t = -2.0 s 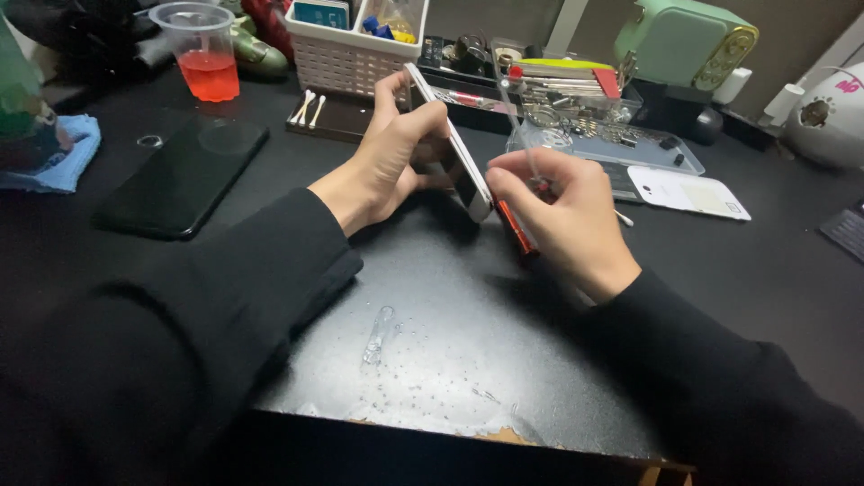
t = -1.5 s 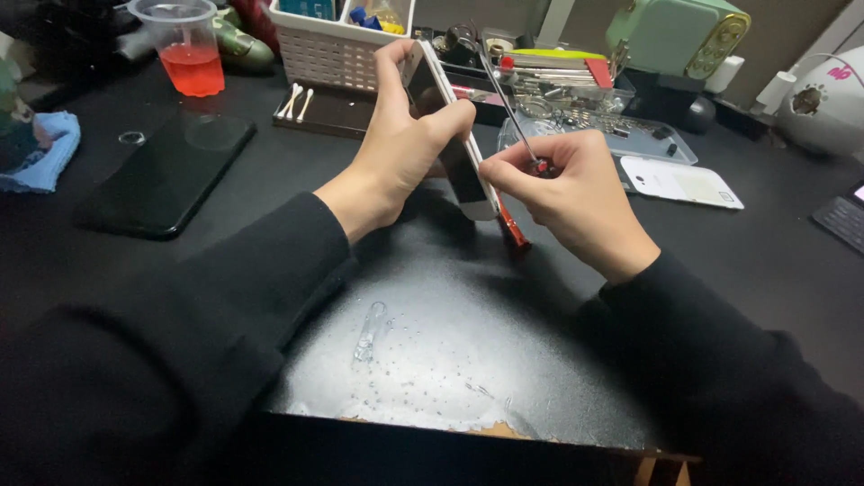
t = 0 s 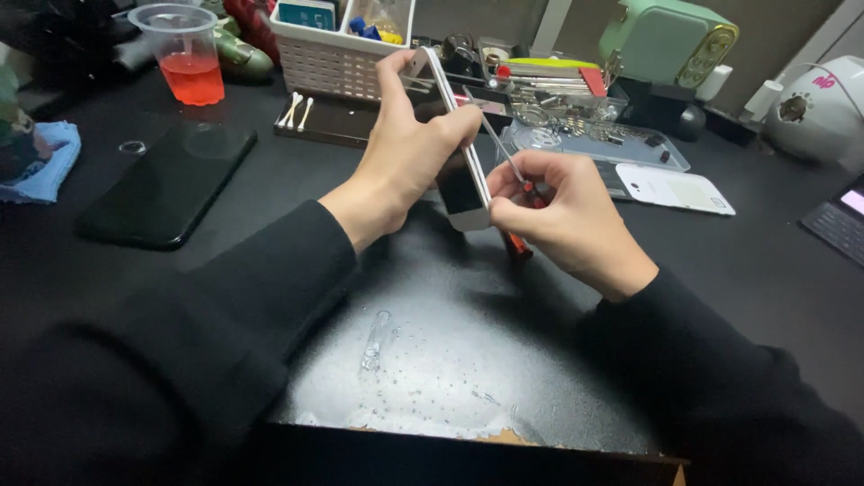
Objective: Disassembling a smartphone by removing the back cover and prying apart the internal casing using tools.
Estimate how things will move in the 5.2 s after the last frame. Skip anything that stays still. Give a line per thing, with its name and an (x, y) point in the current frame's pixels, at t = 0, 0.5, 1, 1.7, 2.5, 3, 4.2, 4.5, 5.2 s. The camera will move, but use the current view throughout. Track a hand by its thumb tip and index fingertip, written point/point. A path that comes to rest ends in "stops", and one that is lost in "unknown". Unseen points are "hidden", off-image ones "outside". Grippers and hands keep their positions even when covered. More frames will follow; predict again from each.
white smartphone: (455, 140) (455, 140) (455, 138) (463, 128) (470, 129) (457, 126) (440, 143) (441, 145) (448, 152)
red-handled screwdriver with long metal shaft: (512, 163) (498, 171) (491, 168) (490, 157) (477, 153) (488, 149) (493, 153) (500, 178) (486, 155)
left hand: (466, 125)/(429, 61) (468, 126)/(435, 59) (471, 129)/(440, 60) (499, 179)/(428, 51) (497, 185)/(447, 46) (493, 171)/(416, 60) (465, 152)/(426, 106) (444, 131)/(448, 136) (459, 140)/(464, 144)
right hand: (501, 213)/(489, 206) (492, 221)/(492, 212) (488, 224)/(495, 215) (477, 201)/(490, 200) (487, 209)/(491, 201) (480, 206)/(493, 193) (482, 185)/(478, 170) (473, 194)/(470, 172) (485, 204)/(488, 183)

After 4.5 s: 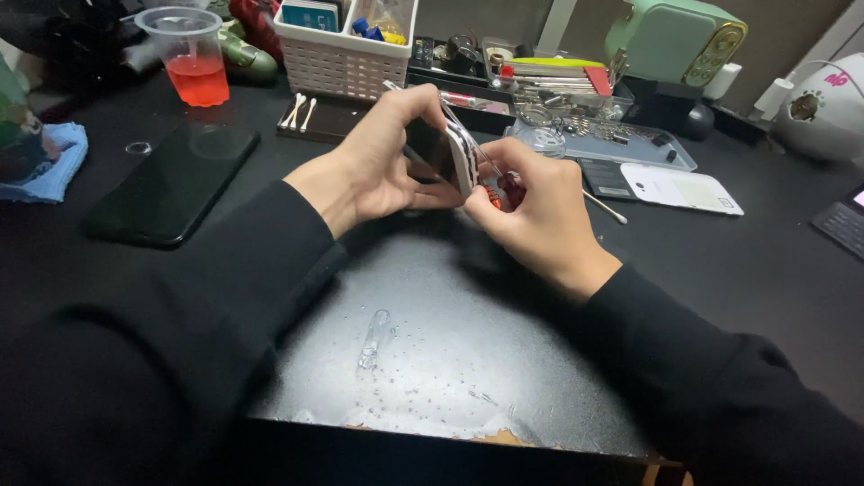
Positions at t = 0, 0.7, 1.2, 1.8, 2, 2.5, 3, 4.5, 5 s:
white smartphone: (440, 143) (447, 150) (434, 128) (437, 120) (451, 128) (470, 129) (466, 142) (476, 142) (477, 148)
red-handled screwdriver with long metal shaft: (499, 175) (486, 152) (517, 139) (461, 184) hidden hidden hidden hidden hidden
left hand: (442, 128)/(446, 133) (457, 137)/(462, 141) (427, 92)/(432, 108) (415, 78)/(432, 108) (440, 85)/(447, 117) (494, 158)/(445, 74) (479, 160)/(451, 101) (501, 146)/(439, 59) (507, 156)/(446, 66)
right hand: (473, 192)/(470, 170) (485, 202)/(487, 181) (494, 154)/(488, 147) (478, 160)/(463, 131) (480, 172)/(459, 161) (497, 181)/(491, 167) (498, 179)/(498, 167) (502, 150)/(478, 127) (506, 171)/(488, 170)

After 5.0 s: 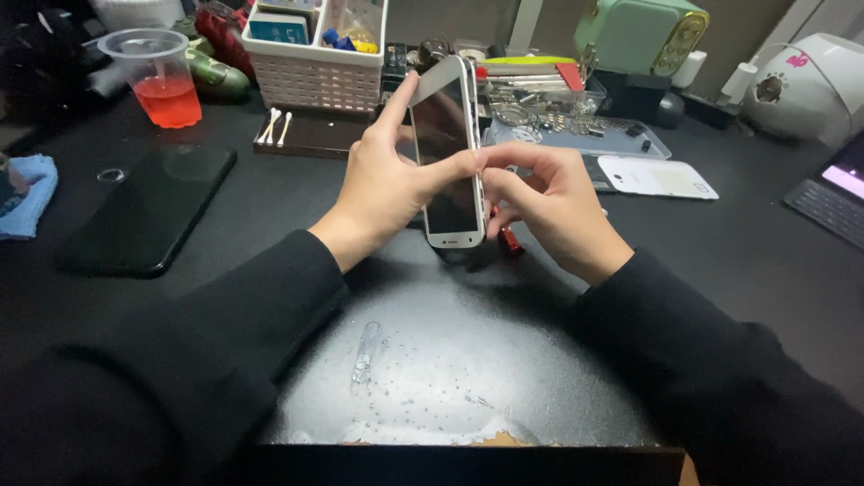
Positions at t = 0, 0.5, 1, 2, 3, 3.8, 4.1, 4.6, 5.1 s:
white smartphone: (450, 151) (451, 158) (450, 160) (428, 139) (429, 137) (431, 136) (431, 135) (430, 132) (423, 135)
left hand: (479, 158)/(414, 72) (489, 165)/(423, 74) (478, 169)/(424, 71) (443, 132)/(388, 60) (446, 139)/(385, 65) (456, 142)/(389, 53) (460, 150)/(394, 52) (461, 144)/(387, 52) (436, 133)/(371, 66)
right hand: (479, 172)/(462, 173) (484, 184)/(473, 188) (484, 196)/(476, 197) (463, 192)/(442, 164) (462, 192)/(438, 168) (468, 195)/(455, 167) (462, 194)/(454, 172) (473, 192)/(457, 172) (474, 206)/(452, 162)

